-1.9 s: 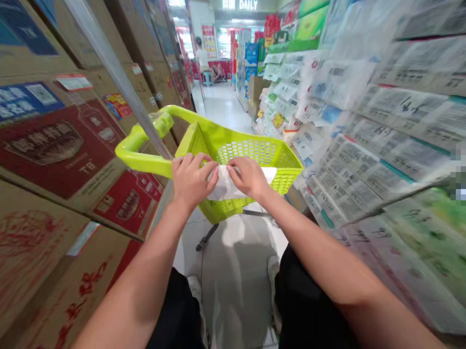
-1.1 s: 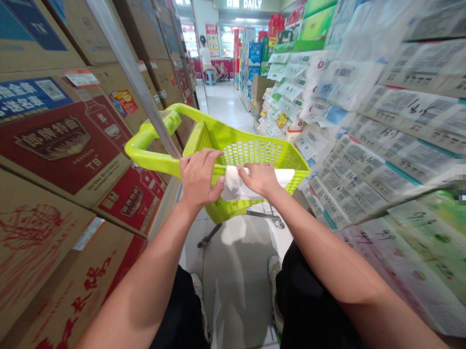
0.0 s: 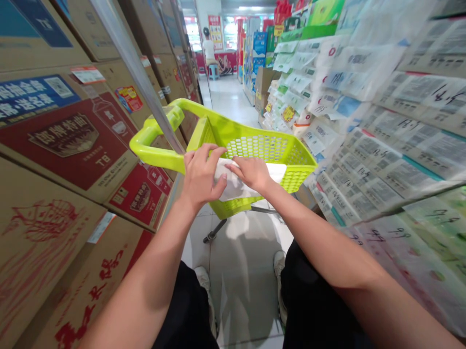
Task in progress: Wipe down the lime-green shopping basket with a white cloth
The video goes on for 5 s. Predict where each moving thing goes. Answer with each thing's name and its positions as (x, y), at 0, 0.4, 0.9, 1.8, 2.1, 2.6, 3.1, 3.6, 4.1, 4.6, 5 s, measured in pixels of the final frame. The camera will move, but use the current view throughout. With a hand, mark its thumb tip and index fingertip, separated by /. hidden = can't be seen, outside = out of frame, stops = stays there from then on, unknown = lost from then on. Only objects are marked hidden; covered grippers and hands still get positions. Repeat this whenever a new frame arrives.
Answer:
lime-green shopping basket cart: (242, 163) (242, 162) (249, 162) (257, 160) (258, 161) (259, 161) (259, 159) (254, 160) (257, 161) (253, 161) (248, 161)
white cloth: (246, 180) (262, 178) (254, 177) (271, 178) (299, 176) (271, 179) (293, 178) (284, 180) (267, 178) (266, 178) (289, 177)
left hand: (230, 174)/(227, 150) (227, 173)/(224, 155) (246, 180)/(243, 155) (260, 181)/(261, 160) (255, 178)/(256, 160) (256, 178)/(255, 155) (258, 178)/(257, 157) (246, 171)/(243, 157) (251, 171)/(249, 158) (248, 171)/(248, 156) (242, 171)/(242, 156)
right hand: (226, 166)/(234, 165) (248, 166)/(251, 168) (241, 164)/(243, 163) (265, 159)/(264, 168) (297, 153)/(297, 166) (264, 161)/(267, 169) (283, 156)/(287, 169) (276, 157)/(282, 171) (255, 163)/(255, 166) (251, 166)/(257, 166) (278, 156)/(281, 167)

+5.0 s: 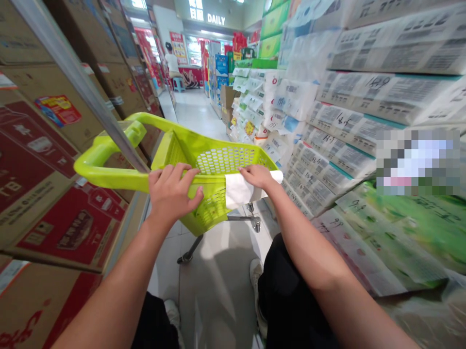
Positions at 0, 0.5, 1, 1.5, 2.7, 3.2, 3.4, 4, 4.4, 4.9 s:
white cloth: (250, 187) (243, 187) (230, 190) (215, 192) (238, 187) (246, 184) (211, 191) (221, 189) (231, 186) (227, 187)
left hand: (200, 186)/(199, 172) (197, 187)/(198, 173) (194, 183)/(192, 174) (192, 180)/(193, 175) (189, 181)/(189, 174) (189, 181)/(192, 171) (190, 180)/(195, 171) (192, 181)/(195, 175) (190, 183)/(193, 172) (189, 182)/(194, 176)
right hand: (238, 168)/(243, 178) (231, 168)/(238, 178) (220, 171)/(226, 180) (199, 185)/(205, 180) (227, 175)/(228, 175) (235, 166)/(240, 175) (196, 182)/(201, 173) (211, 175)/(215, 177) (218, 168)/(225, 177) (218, 170)/(225, 179)

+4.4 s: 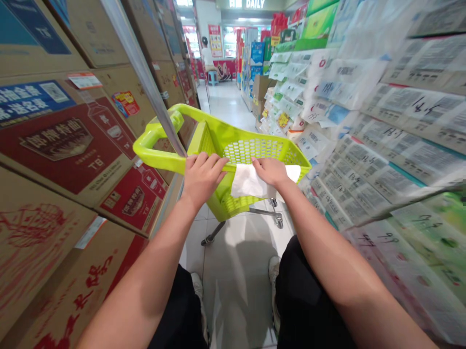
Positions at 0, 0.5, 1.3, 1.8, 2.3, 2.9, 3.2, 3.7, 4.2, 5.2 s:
white cloth: (262, 180) (258, 181) (263, 184) (267, 184) (267, 184) (254, 183) (254, 183) (266, 182) (273, 182) (255, 185)
right hand: (251, 160)/(256, 170) (251, 162)/(256, 172) (240, 167)/(245, 167) (253, 160)/(264, 173) (254, 159)/(263, 173) (249, 160)/(255, 172) (241, 162)/(244, 167) (247, 162)/(250, 170) (255, 159)/(262, 172) (228, 177)/(235, 173)

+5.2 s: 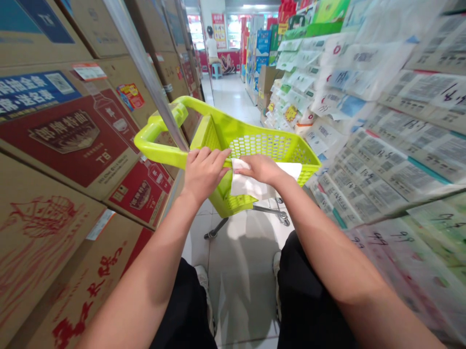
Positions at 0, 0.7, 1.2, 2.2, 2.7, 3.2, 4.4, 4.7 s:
lime-green shopping basket cart: (243, 159) (239, 161) (240, 159) (238, 158) (236, 153) (228, 151) (210, 153) (214, 153)
white cloth: (262, 179) (265, 180) (260, 179) (280, 181) (288, 178) (247, 201) (229, 199) (235, 202)
left hand: (227, 168)/(230, 151) (224, 169)/(228, 154) (225, 168)/(230, 155) (224, 168)/(221, 159) (230, 158)/(206, 138) unknown
right hand: (235, 171)/(242, 167) (236, 175)/(242, 167) (229, 173)/(240, 165) (255, 173)/(263, 170) (274, 173)/(280, 170) (248, 196)/(255, 194) (230, 199)/(237, 191) (242, 200)/(246, 192)

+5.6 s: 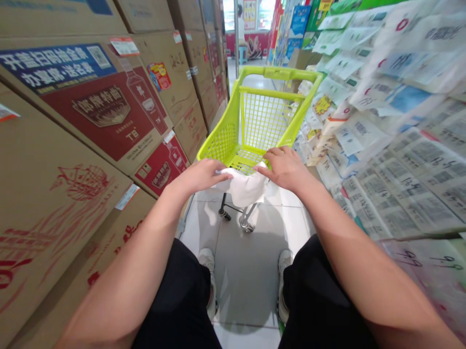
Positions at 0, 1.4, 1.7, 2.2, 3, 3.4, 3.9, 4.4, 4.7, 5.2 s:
lime-green shopping basket cart: (255, 134) (283, 142) (284, 142) (283, 142) (274, 143) (274, 141) (276, 138) stops
white cloth: (248, 184) (285, 177) (299, 168) (286, 179) (288, 168) (255, 184) (268, 177) (270, 179) (293, 162) (296, 163)
left hand: (231, 176)/(226, 176) (254, 188)/(259, 184) (266, 192)/(270, 172) (264, 186)/(246, 194) (234, 194)/(229, 187) (235, 189)/(231, 186) (238, 191)/(234, 187) (244, 190)/(238, 188) (248, 193)/(241, 186) (257, 191)/(241, 186)
right hand: (255, 169)/(259, 163) (273, 161)/(282, 171) (283, 149)/(286, 157) (260, 170)/(270, 177) (270, 153)/(276, 160) (234, 182)/(242, 178) (252, 169)/(254, 167) (253, 171)/(248, 166) (279, 153)/(273, 151) (271, 155)/(274, 161)

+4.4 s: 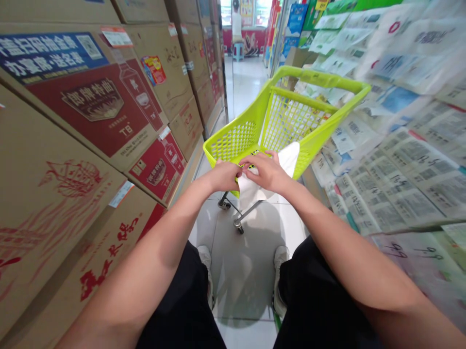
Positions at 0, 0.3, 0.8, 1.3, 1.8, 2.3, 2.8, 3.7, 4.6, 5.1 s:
lime-green shopping basket cart: (275, 136) (275, 134) (277, 135) (275, 138) (273, 149) (259, 151) (256, 147) (256, 147) (265, 143) (261, 143)
white cloth: (267, 175) (290, 158) (292, 159) (296, 158) (288, 172) (269, 172) (254, 155) (266, 167) (256, 175) (273, 164)
left hand: (241, 187)/(235, 184) (245, 189)/(238, 183) (254, 187)/(238, 183) (235, 187)/(226, 184) (220, 167)/(206, 176) (239, 163)/(231, 170) (219, 150)/(220, 149) (245, 168)/(238, 175) (228, 149)/(234, 159) (240, 150)/(241, 162)
right hand: (250, 167)/(245, 163) (276, 150)/(269, 148) (268, 151)/(271, 158) (277, 146)/(281, 154) (256, 149)/(268, 161) (255, 144)/(263, 151) (267, 129)/(264, 129) (274, 134)/(275, 139) (235, 166)/(244, 172) (257, 156)/(260, 161)

